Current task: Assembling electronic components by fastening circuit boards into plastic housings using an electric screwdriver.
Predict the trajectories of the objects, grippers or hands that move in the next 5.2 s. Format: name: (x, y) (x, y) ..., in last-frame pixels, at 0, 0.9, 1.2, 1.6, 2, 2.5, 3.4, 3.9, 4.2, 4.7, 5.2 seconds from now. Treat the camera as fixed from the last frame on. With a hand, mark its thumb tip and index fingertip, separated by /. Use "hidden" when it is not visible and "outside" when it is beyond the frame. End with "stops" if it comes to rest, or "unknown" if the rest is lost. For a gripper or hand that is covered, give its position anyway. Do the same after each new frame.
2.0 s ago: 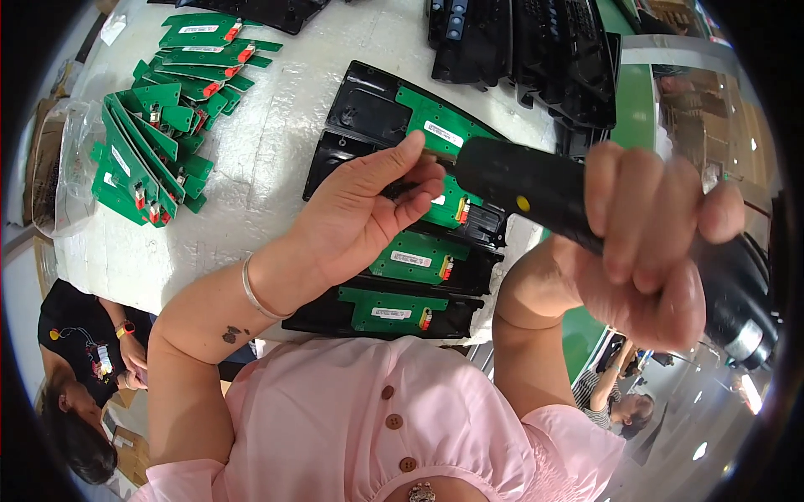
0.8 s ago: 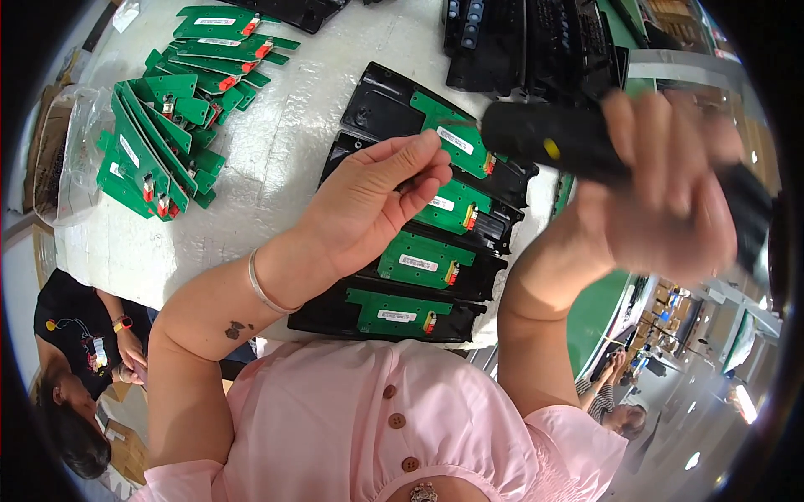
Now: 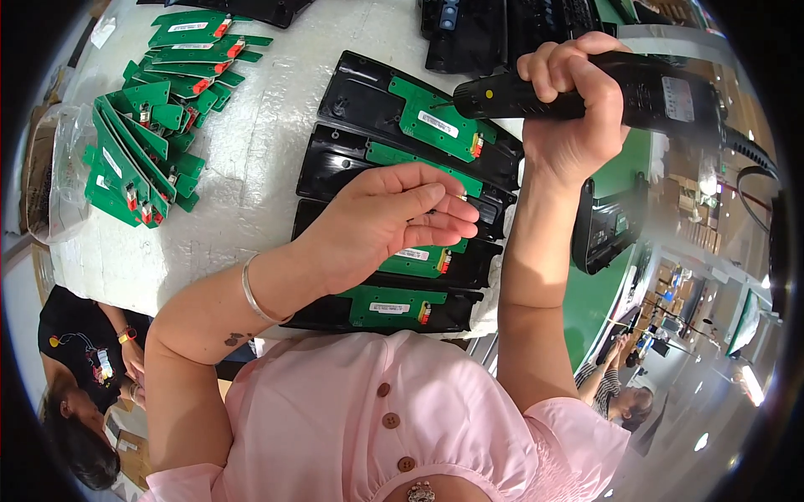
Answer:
black electric screwdriver: (590, 93) (616, 227) (605, 241) (609, 127) (603, 116) (623, 243) (624, 153) (621, 134) (639, 251) (628, 262) (611, 165)
handful of small black screws: (393, 186) (396, 196) (404, 201) (423, 217) hidden hidden (428, 236) (417, 230) (410, 226) (427, 241) hidden
left hand: (438, 179)/(464, 192) (413, 152)/(433, 153) (409, 156)/(437, 162) (429, 175)/(458, 188) (433, 176)/(445, 179) (420, 170)/(438, 171) (442, 198)/(459, 209) (440, 197)/(452, 197) (428, 185)/(443, 192) (437, 189)/(466, 214) (449, 212)/(467, 225)
right hand: (584, 68)/(583, 41) (691, 303)/(728, 256) (666, 317)/(709, 272) (613, 107)/(617, 86) (596, 94)/(597, 75) (686, 313)/(723, 274) (625, 131)/(631, 118) (613, 111)/(612, 102) (677, 298)/(709, 274) (627, 278)/(686, 254) (604, 143)/(615, 127)

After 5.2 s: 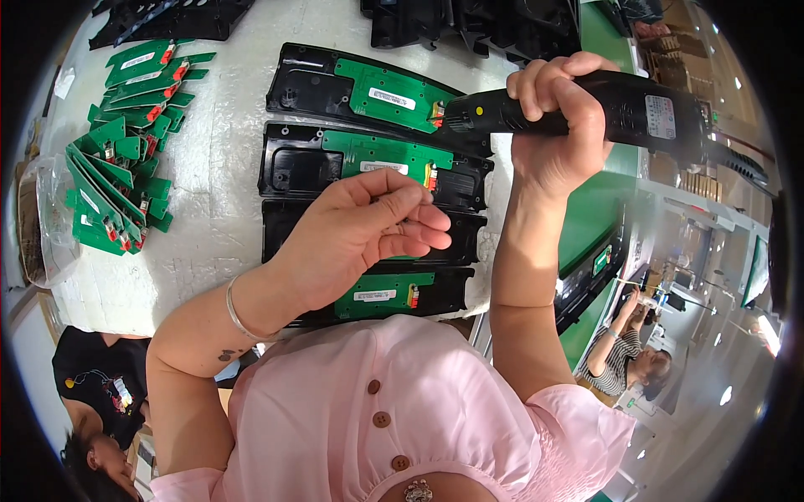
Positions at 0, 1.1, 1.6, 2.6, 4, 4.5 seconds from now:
black electric screwdriver: (578, 107) (594, 202) (553, 74) (610, 223) (528, 55) (503, 27)
handful of small black screws: hidden (383, 207) (379, 199) (372, 182) (391, 216) (389, 229)
left hand: (407, 187)/(431, 199) (383, 154)/(425, 170) (409, 184)/(432, 191) (374, 140)/(410, 144) (400, 174)/(431, 176) (401, 170)/(418, 162)
right hand: (564, 83)/(574, 64) (611, 236)/(668, 193) (532, 51)/(533, 24) (687, 320)/(726, 271) (507, 33)/outside (450, 13)/outside

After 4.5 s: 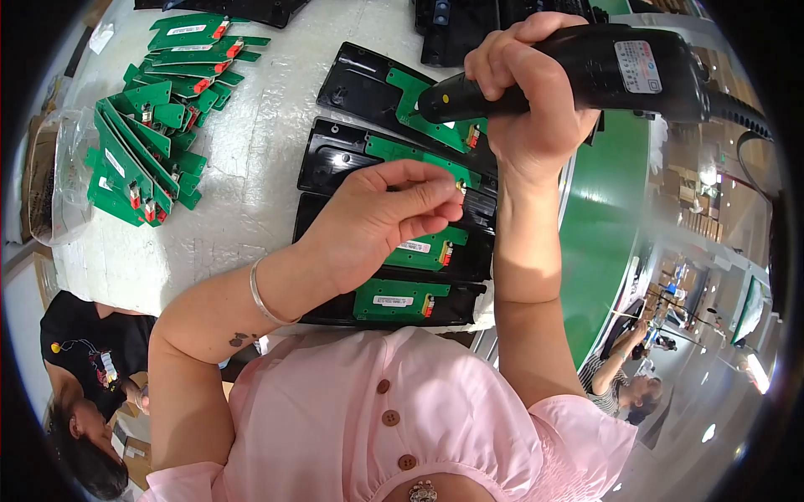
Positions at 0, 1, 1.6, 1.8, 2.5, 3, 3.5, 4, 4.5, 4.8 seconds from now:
black electric screwdriver: (559, 75) (579, 202) (565, 187) (562, 183) (592, 298) (572, 157) (568, 147) (587, 296) (539, 134) (523, 124)
handful of small black screws: (421, 237) (414, 261) (385, 236) hidden hidden hidden hidden hidden (383, 254) (395, 260)
left hand: (442, 185)/(455, 179) (428, 224)/(453, 239) (419, 237)/(435, 227) (414, 225)/(428, 215) (416, 199)/(446, 204) (408, 219)/(433, 219) (398, 211)/(416, 203) (384, 197)/(408, 194) (386, 218)/(420, 218) (388, 214)/(408, 230)
right hand: (518, 54)/(524, 32) (579, 195)/(597, 146) (523, 165)/(539, 127) (521, 170)/(536, 130) (611, 342)/(685, 324) (552, 141)/(560, 98) (539, 137)/(552, 92) (635, 367)/(672, 338) (518, 118)/(521, 64) (477, 113)/(472, 57)

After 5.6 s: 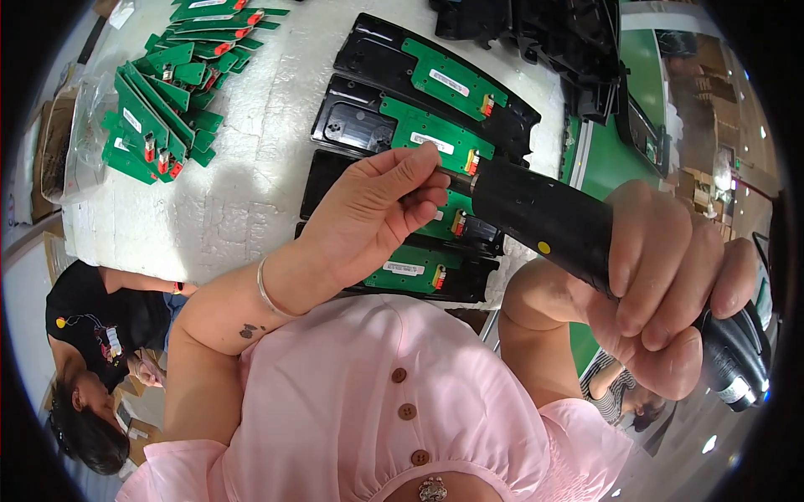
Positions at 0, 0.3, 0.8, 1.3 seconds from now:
black electric screwdriver: (618, 254) (629, 197) (608, 130) (618, 143)
left hand: (415, 148)/(434, 162) (457, 188)/(485, 204) (441, 199)/(454, 216) (434, 181)/(446, 177)
right hand: (683, 351)/(721, 306) (623, 186)/(663, 155) (590, 109)/(596, 86) (606, 129)/(615, 92)

